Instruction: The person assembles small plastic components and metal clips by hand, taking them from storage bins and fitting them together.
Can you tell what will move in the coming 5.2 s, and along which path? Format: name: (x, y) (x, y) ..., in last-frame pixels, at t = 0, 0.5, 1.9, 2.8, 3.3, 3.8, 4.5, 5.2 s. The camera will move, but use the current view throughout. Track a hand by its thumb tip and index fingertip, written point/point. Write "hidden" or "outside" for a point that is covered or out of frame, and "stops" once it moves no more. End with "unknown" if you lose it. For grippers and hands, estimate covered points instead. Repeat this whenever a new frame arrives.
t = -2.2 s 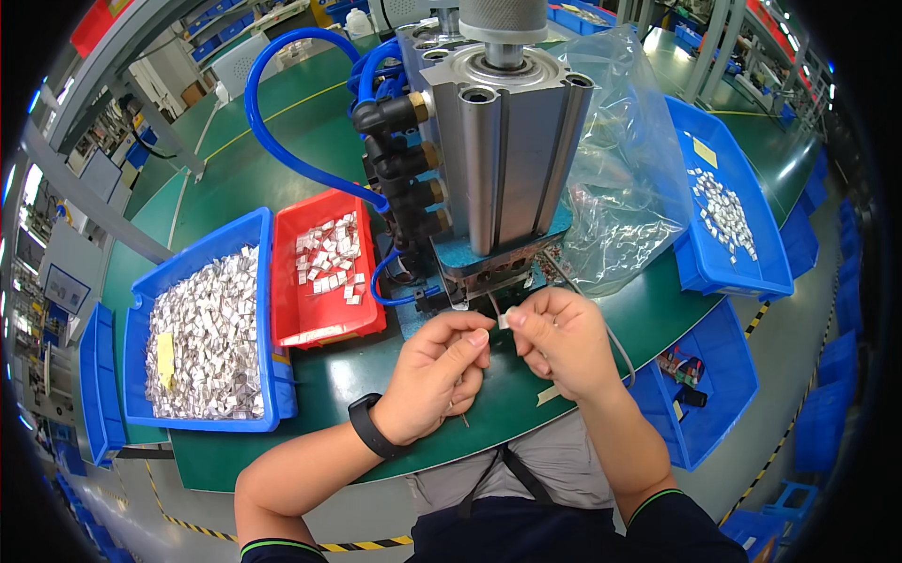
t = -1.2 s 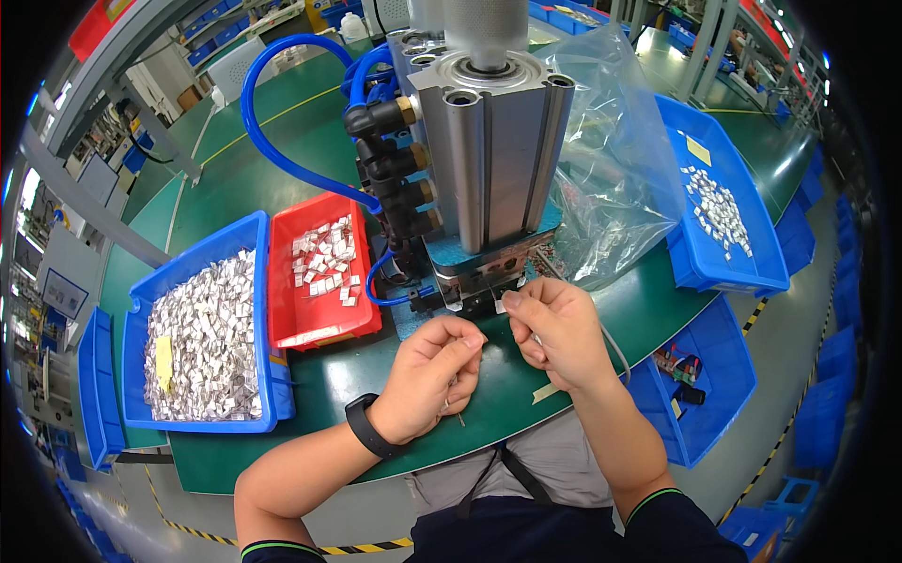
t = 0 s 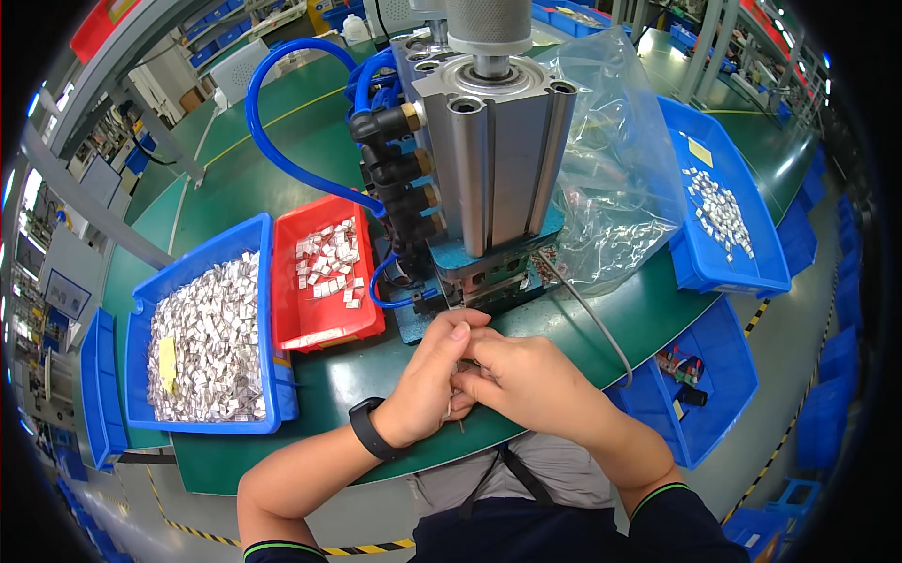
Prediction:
small white component with wire leads: hidden (490, 332) (493, 312) (493, 344) (500, 348) (500, 351) (500, 350) (493, 340)
left hand: (459, 324)/(482, 322) (478, 343)/(481, 327) (467, 332)/(478, 342) (484, 349)/(482, 348) (489, 350)/(489, 351) (491, 353)/(487, 353) (489, 354)/(487, 353) (482, 345)/(480, 339)
right hand: (462, 377)/(465, 359) (502, 331)/(498, 339) (506, 304)/(508, 319) (500, 330)/(493, 332) (507, 331)/(503, 334) (506, 334)/(507, 337) (507, 332)/(503, 337) (496, 342)/(494, 339)

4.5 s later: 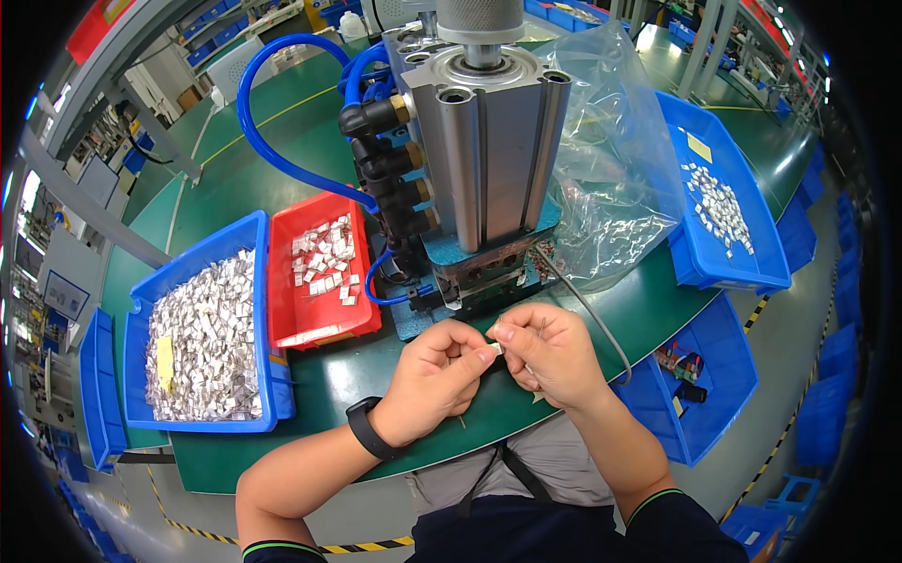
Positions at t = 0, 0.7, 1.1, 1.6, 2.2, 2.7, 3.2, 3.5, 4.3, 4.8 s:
small white component with wire leads: (496, 348) (489, 337) (478, 351) (475, 353) (478, 348) (481, 323) (478, 311) (471, 351) (470, 362) (469, 365)
handful of white trimmed components: hidden (528, 345) (520, 358) (525, 354) (527, 350) (524, 357) (521, 350) (520, 373) (516, 356) (516, 360)
left hand: (485, 351)/(483, 350) (478, 342)/(476, 336) (471, 336)/(479, 338) (467, 331)/(481, 333) (465, 332)/(479, 330) (464, 332)/(467, 326) (464, 330)/(466, 327) (460, 326)/(477, 325) (458, 336)/(465, 331) (458, 338)/(464, 333)
right hand: (504, 329)/(499, 334) (492, 339)/(490, 336) (482, 357)/(488, 346) (485, 351)/(488, 350) (488, 349)/(488, 347) (494, 315)/(496, 331) (495, 305)/(492, 318) (483, 336)/(485, 350) (476, 358)/(482, 361) (476, 365)/(482, 363)

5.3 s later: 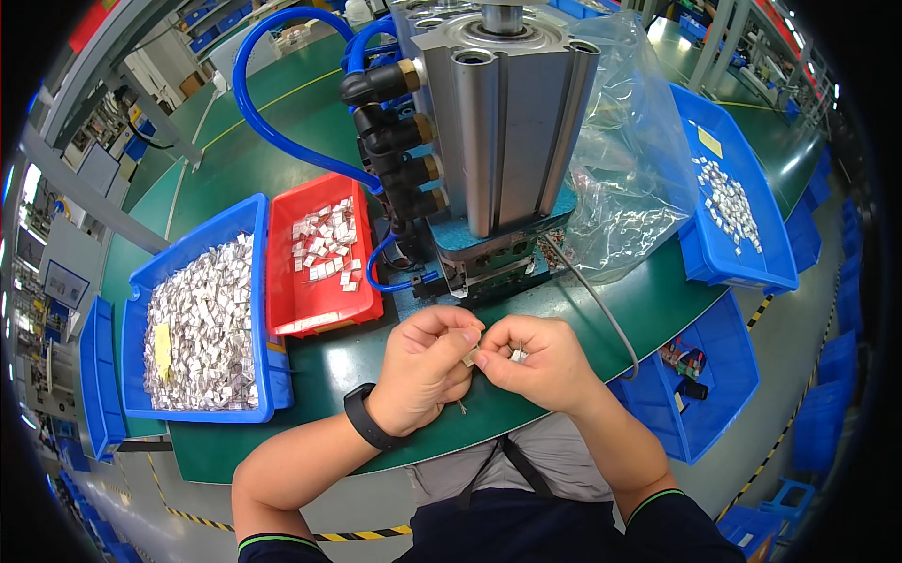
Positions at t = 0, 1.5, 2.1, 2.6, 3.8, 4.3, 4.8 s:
small white component with wire leads: (471, 356) (477, 355) (480, 351) (483, 347) (488, 299) stops
handful of white trimmed components: (517, 355) (525, 351) (528, 349) (532, 348) (533, 334) stops
right hand: (478, 359)/(484, 355) (485, 355)/(486, 355) (488, 353)/(491, 351) (491, 347)/(496, 346) (502, 290)/(506, 307) stops

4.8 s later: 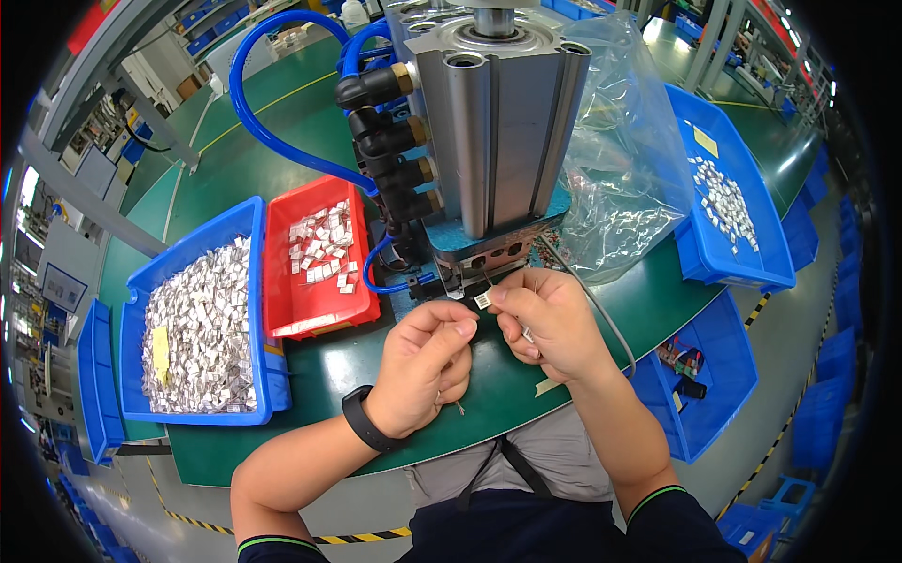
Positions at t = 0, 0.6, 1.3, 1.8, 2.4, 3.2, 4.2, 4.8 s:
small white component with wire leads: (482, 300) (479, 312) (497, 336) (495, 333) hidden hidden hidden hidden
small white component with wire leads: hidden hidden hidden hidden hidden hidden (487, 343) (503, 327)
handful of white long-lead components: hidden hidden hidden hidden hidden (445, 357) (465, 355) (467, 375)
handful of white trimmed components: (527, 335) (534, 331) (541, 327) (540, 323) hidden hidden hidden hidden
left hand: (464, 323)/(470, 320) (464, 323)/(466, 320) (482, 341)/(483, 340) (481, 338)/(483, 337) (458, 325)/(462, 335) (442, 311)/(481, 325) (457, 305)/(495, 317) (482, 331)/(491, 326)
right hand: (496, 293)/(501, 307) (494, 305)/(494, 318) (503, 321)/(499, 317) (506, 318)/(502, 318) (763, 182)/(776, 164) (460, 386)/(450, 356) (496, 350)/(498, 336) (510, 329)/(508, 329)

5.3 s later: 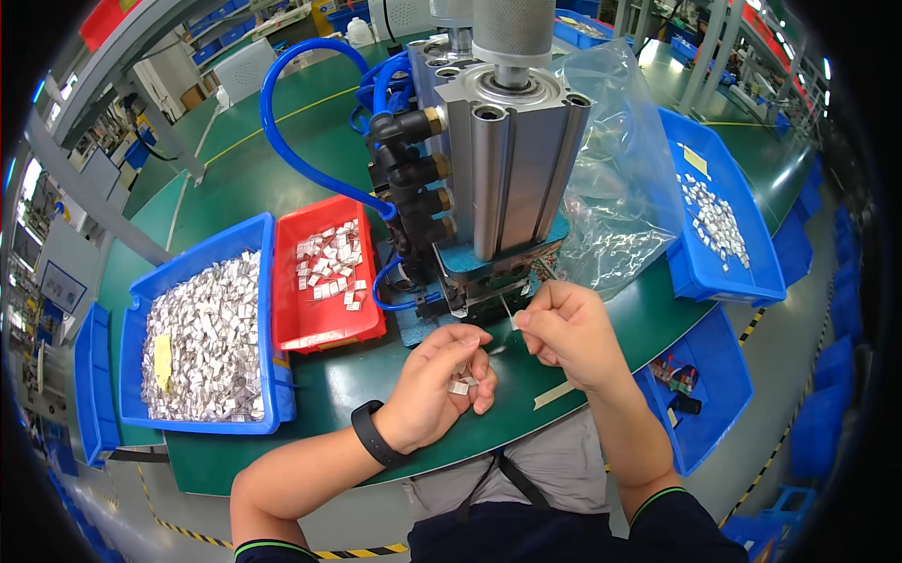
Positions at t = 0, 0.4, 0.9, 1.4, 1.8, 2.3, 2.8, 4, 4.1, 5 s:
small white component with wire leads: (514, 322) (506, 312) (505, 312) (494, 344) hidden hidden hidden hidden hidden hidden
small white component with wire leads: hidden hidden hidden hidden hidden (498, 354) (493, 341) (495, 316) (495, 316) (493, 338)
left hand: (469, 336)/(486, 340) (469, 337)/(484, 342) (470, 340)/(484, 340) (477, 341)/(489, 336) (465, 333)/(498, 328) (483, 351)/(499, 351) (475, 344)/(486, 342) (472, 342)/(487, 349) (473, 343)/(486, 349) (486, 353)/(490, 348)
right hand: (519, 314)/(530, 326) (509, 304)/(523, 317) (511, 308)/(524, 317) (499, 347)/(507, 350) (496, 348)/(494, 349) (509, 338)/(508, 339) (498, 343)/(499, 344) (504, 307)/(509, 322) (504, 307)/(509, 322) (497, 344)/(501, 339)

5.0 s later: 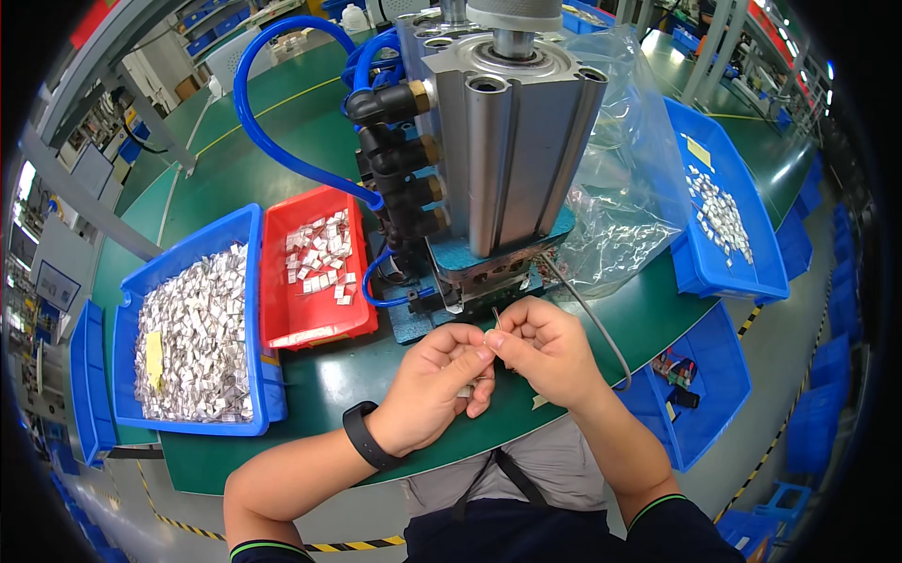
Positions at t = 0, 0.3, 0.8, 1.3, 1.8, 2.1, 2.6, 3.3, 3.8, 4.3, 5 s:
small white component with wire leads: (490, 335) (535, 349) hidden hidden hidden hidden hidden hidden hidden hidden hidden
small white component with wire leads: hidden hidden hidden (499, 357) (489, 338) (491, 338) (494, 313) (492, 336) (519, 348) hidden hidden
left hand: (483, 350)/(487, 345) (475, 341)/(483, 339) (480, 343)/(488, 336) (487, 350)/(505, 351) (476, 344)/(491, 335) (476, 346)/(485, 331) (481, 349)/(485, 336) (480, 349)/(482, 337) (478, 348)/(480, 344) (469, 343)/(486, 337) (484, 345)/(492, 339)
right hand: (494, 341)/(498, 335) (530, 318)/(536, 328) (497, 380)/(496, 383) (512, 331)/(512, 334) (501, 336)/(492, 341) (506, 330)/(497, 334) (507, 303)/(512, 315) (505, 330)/(503, 336) (514, 325)/(517, 334) (471, 391)/(481, 375) (485, 388)/(476, 378)

